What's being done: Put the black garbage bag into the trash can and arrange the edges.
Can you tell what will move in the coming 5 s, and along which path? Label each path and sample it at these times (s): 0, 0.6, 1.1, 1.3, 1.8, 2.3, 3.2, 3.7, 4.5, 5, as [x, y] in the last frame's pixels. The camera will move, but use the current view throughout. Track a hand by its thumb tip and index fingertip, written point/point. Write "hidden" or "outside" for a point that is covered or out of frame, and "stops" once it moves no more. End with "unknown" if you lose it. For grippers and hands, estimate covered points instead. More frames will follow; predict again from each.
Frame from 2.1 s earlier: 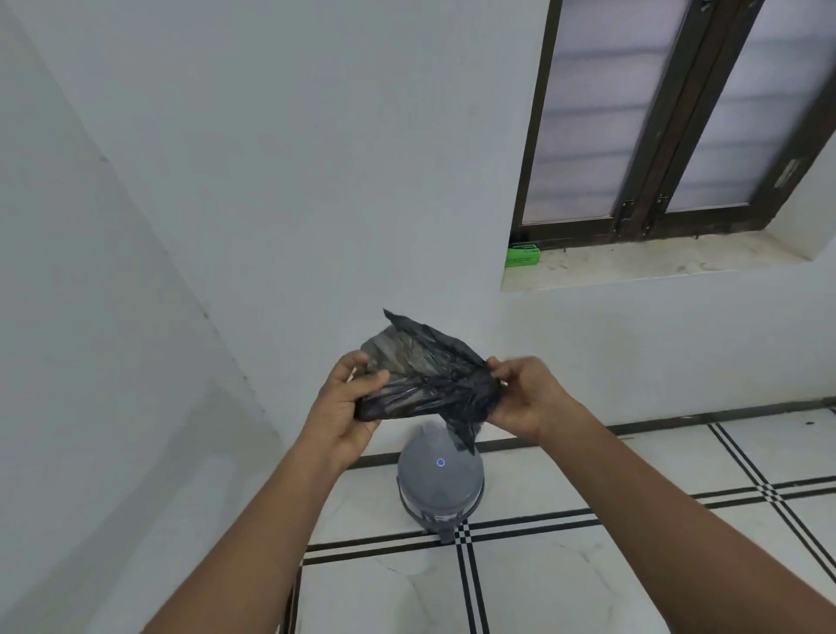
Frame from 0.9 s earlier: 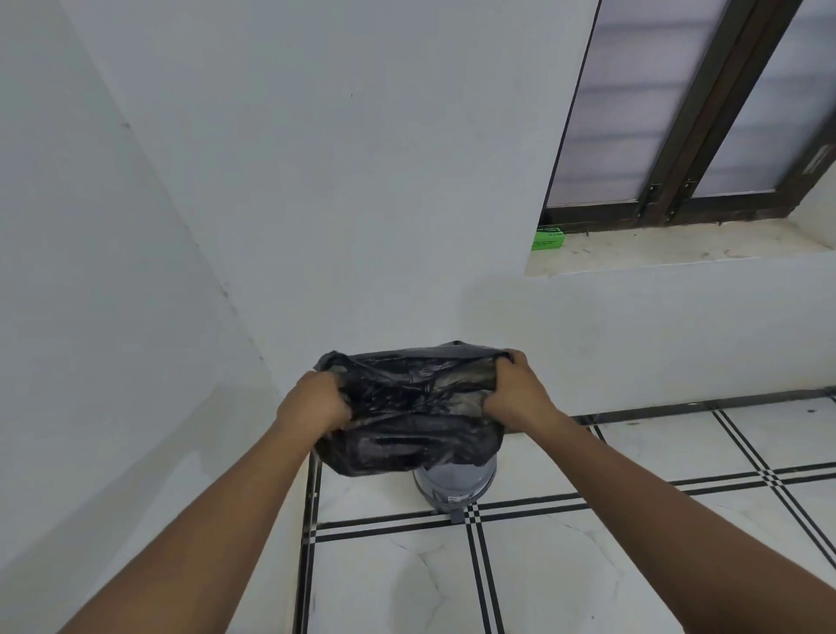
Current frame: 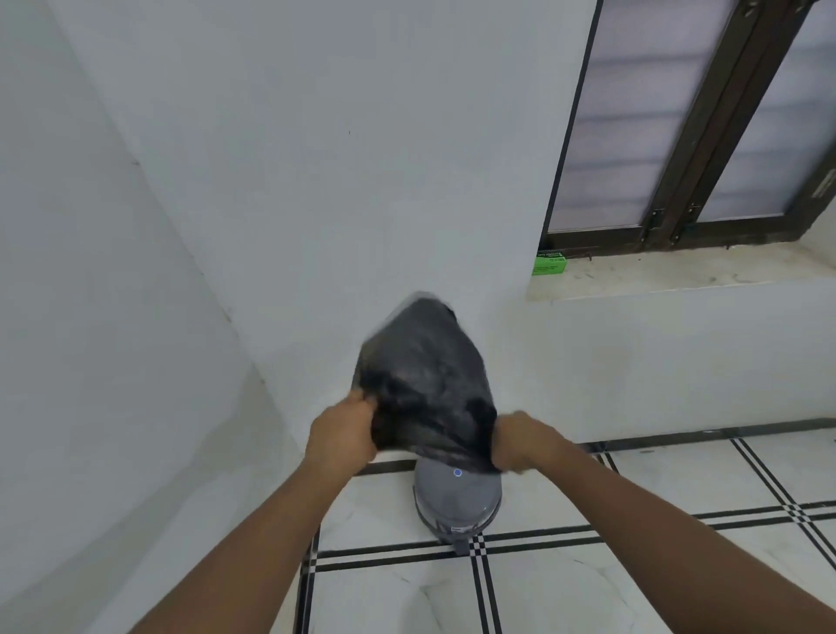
black garbage bag: [428, 386] [437, 424] [421, 447] [416, 446] [419, 434] [423, 445] [437, 491] [453, 480] [451, 461] [451, 468]
left hand: [366, 436]/[369, 401] [365, 453]/[363, 427] [349, 448]/[336, 386] [341, 452]/[329, 387] [347, 453]/[344, 388] [359, 460]/[360, 420] [393, 492]/[395, 493] [424, 480]/[415, 455] [416, 459]/[424, 440] [406, 464]/[408, 462]
right hand: [504, 446]/[505, 454] [505, 459]/[508, 456] [476, 432]/[484, 408] [492, 430]/[499, 424] [487, 417]/[474, 416] [467, 423]/[464, 430] [467, 475]/[469, 481] [475, 469]/[478, 466] [477, 446]/[468, 439] [482, 445]/[481, 453]

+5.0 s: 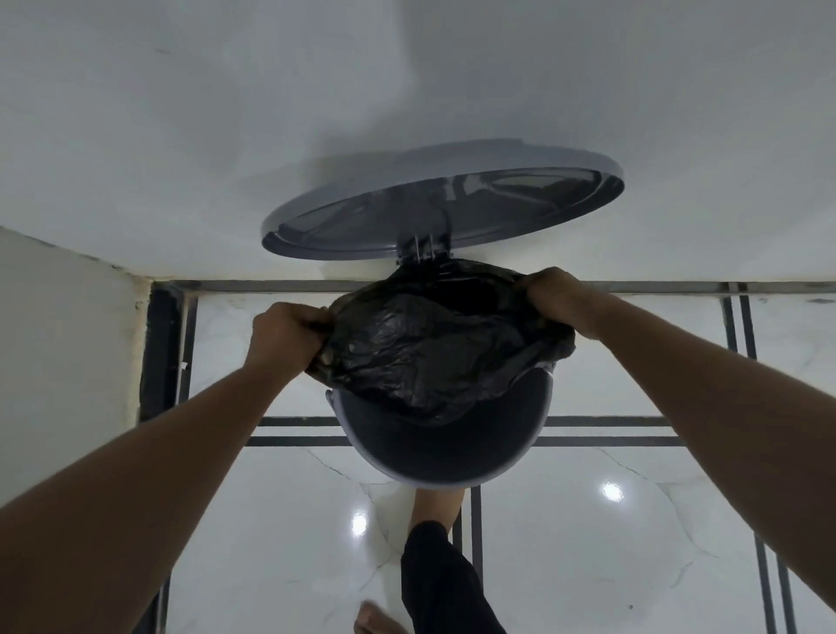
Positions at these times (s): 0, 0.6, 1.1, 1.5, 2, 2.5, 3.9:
black garbage bag: [438, 340] [445, 357] [439, 358] [434, 372] [441, 386] [434, 374] [420, 376]
left hand: [322, 324]/[331, 316] [353, 419]/[341, 366] [307, 423]/[305, 399] [371, 422]/[343, 429] [330, 460]/[319, 412] [333, 339]/[342, 333] [323, 356]/[338, 343]
right hand: [526, 291]/[519, 305] [568, 392]/[542, 363] [549, 425]/[545, 373] [521, 473]/[536, 385] [504, 460]/[509, 435] [542, 340]/[552, 328] [488, 316]/[472, 300]

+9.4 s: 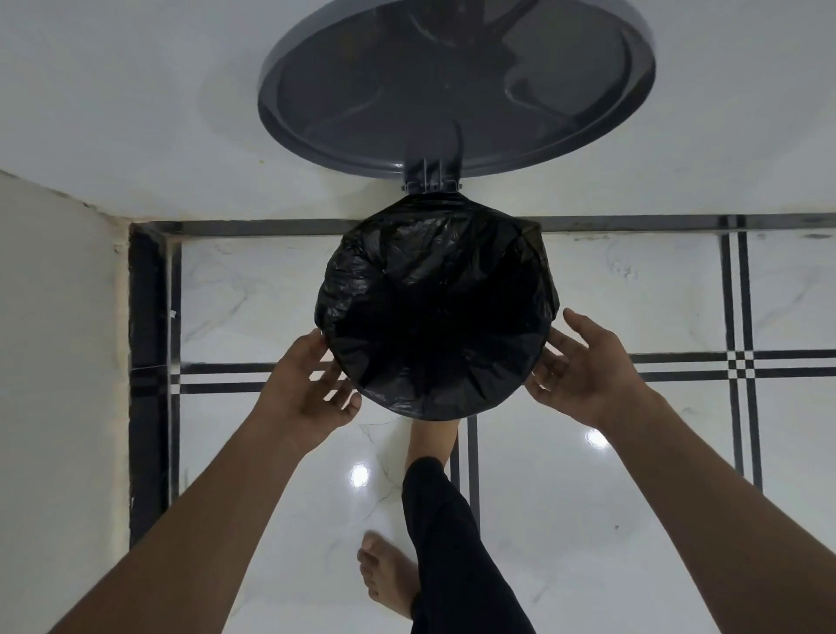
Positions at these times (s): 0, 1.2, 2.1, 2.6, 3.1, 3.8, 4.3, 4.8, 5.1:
left hand: [335, 332]/[343, 337] [311, 331]/[344, 335] [310, 298]/[314, 301] [379, 226]/[382, 198] [387, 200]/[385, 208] [342, 238]/[352, 241] [312, 288]/[320, 281] [320, 335]/[321, 331] [328, 346]/[339, 339]
right hand: [556, 317]/[533, 327] [561, 299]/[530, 326] [554, 279]/[546, 289] [504, 213]/[503, 225] [471, 205]/[482, 221] [468, 201]/[488, 227] [533, 248]/[514, 246] [549, 270]/[539, 294] [552, 302]/[545, 302]

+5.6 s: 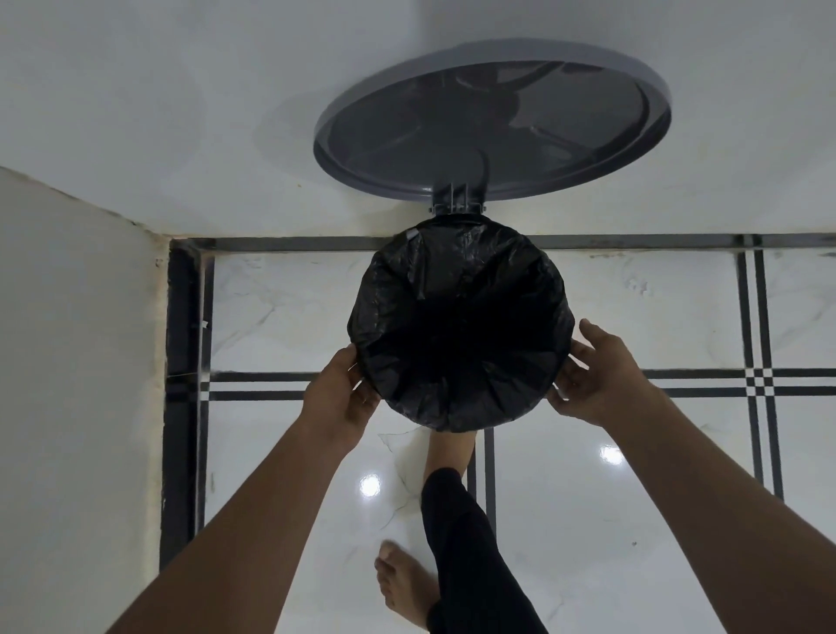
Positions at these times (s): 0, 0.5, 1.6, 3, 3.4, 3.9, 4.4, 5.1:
gray trash can lid: [492, 120] [492, 120] [492, 120] [492, 120] [492, 120] [492, 120] [492, 120] [496, 230]
left hand: [366, 349]/[375, 348] [355, 338]/[373, 345] [398, 267]/[389, 250] [410, 226]/[405, 245] [407, 223]/[406, 251] [396, 230]/[404, 256] [374, 233]/[352, 206] [477, 283]/[478, 213]
right hand: [578, 324]/[553, 339] [575, 331]/[546, 348] [563, 271]/[555, 264] [501, 222]/[495, 225] [508, 228]/[508, 245] [492, 226]/[495, 233] [555, 218]/[535, 215] [532, 278]/[541, 216]

